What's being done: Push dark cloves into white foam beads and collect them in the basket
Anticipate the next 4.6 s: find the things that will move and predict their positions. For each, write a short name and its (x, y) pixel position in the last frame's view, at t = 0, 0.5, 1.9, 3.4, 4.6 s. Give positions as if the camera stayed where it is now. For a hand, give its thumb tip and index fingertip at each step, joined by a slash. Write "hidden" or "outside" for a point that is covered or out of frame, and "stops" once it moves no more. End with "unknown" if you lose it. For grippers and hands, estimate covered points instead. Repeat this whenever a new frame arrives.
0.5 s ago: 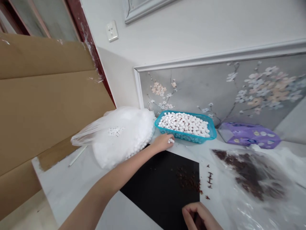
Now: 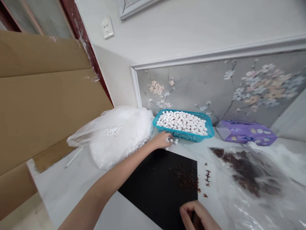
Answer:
left hand: (172, 144)/(172, 138) (169, 146)/(173, 136) (160, 175)/(163, 170) (162, 178)/(163, 170) (155, 162)/(156, 159)

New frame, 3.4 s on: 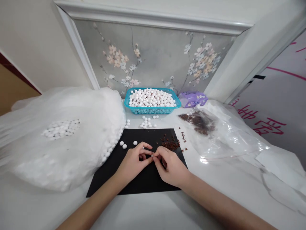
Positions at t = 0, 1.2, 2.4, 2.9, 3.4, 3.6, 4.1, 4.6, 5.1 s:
white foam bead: (152, 157) (157, 152) stops
white foam bead: hidden (142, 146) (157, 161) (157, 162) (158, 160) (157, 159) (159, 156) stops
white foam bead: (135, 142) (135, 142) (135, 142) (135, 142) (135, 142) (135, 142) (135, 142) (147, 152) (158, 163)
left hand: (153, 158)/(151, 151) (141, 148)/(140, 145) (154, 163)/(154, 165) (154, 164)/(154, 166) (155, 162)/(154, 164) (154, 161)/(155, 160) (134, 145)/(135, 140) (141, 147)/(144, 144) (156, 164)/(157, 163)
right hand: (156, 159)/(156, 161) (188, 139)/(186, 141) (162, 160)/(160, 164) (163, 163)/(161, 166) (167, 160)/(162, 161) (172, 150)/(168, 149) (168, 149)/(164, 147) (170, 148)/(167, 149) (164, 156)/(161, 158)

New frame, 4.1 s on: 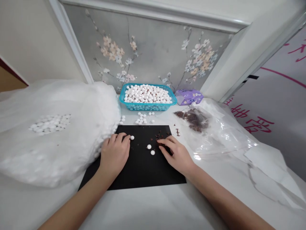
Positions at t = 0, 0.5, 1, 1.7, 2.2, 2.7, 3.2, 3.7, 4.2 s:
white foam bead: (132, 137) (141, 147) (151, 159) (150, 158) (150, 160) (150, 159) (151, 158) (150, 157) (149, 166)
left hand: (128, 141)/(129, 137) (135, 144)/(139, 140) (149, 160)/(150, 159) (147, 159)/(147, 157) (148, 161)/(148, 157) (148, 161)/(147, 155) (150, 159)/(152, 159) (149, 159)/(150, 156) (126, 140)/(127, 134)
right hand: (162, 146)/(158, 143) (164, 145)/(161, 146) (158, 152)/(154, 154) (155, 159)/(153, 160) (155, 162)/(152, 162) (156, 162)/(152, 164) (169, 141)/(167, 141) (161, 147)/(156, 144) (162, 147)/(158, 147)

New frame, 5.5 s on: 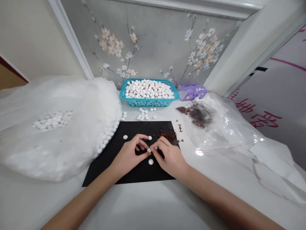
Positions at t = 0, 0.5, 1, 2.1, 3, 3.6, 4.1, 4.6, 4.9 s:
white foam bead: (125, 137) (125, 137) (125, 137) hidden (144, 145) (145, 144) (148, 150) stops
left hand: (150, 152)/(149, 141) (150, 151)/(148, 143) (149, 151)/(147, 144) (130, 137)/(133, 131) (145, 147)/(146, 146) (145, 146)/(147, 145) (149, 152)/(149, 142) stops
right hand: (154, 148)/(152, 151) (155, 150)/(152, 152) (156, 151)/(152, 152) (163, 138)/(159, 136) (166, 139)/(163, 139) (165, 139)/(162, 139) (160, 144)/(156, 142) (157, 150)/(151, 151) (158, 153)/(151, 151)

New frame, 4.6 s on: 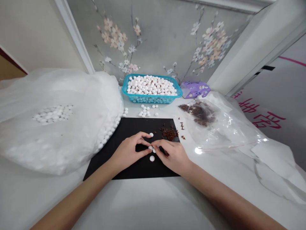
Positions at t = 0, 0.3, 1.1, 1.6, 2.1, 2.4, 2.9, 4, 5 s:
white foam bead: hidden hidden hidden hidden (155, 115) (154, 130) (145, 139) (151, 144) (149, 140)
left hand: (152, 150)/(151, 139) (151, 150)/(151, 139) (154, 149)/(150, 140) (154, 150)/(150, 141) (146, 147)/(148, 142) (147, 146)/(147, 132) (147, 142)/(148, 137) (150, 144)/(152, 143) (149, 142)/(149, 141)
right hand: (158, 146)/(152, 147) (159, 149)/(152, 147) (158, 156)/(151, 152) (156, 157)/(151, 154) (156, 116)/(157, 114) (155, 130)/(156, 130) (160, 138)/(162, 139) (158, 142)/(153, 141) (155, 134)/(154, 130)

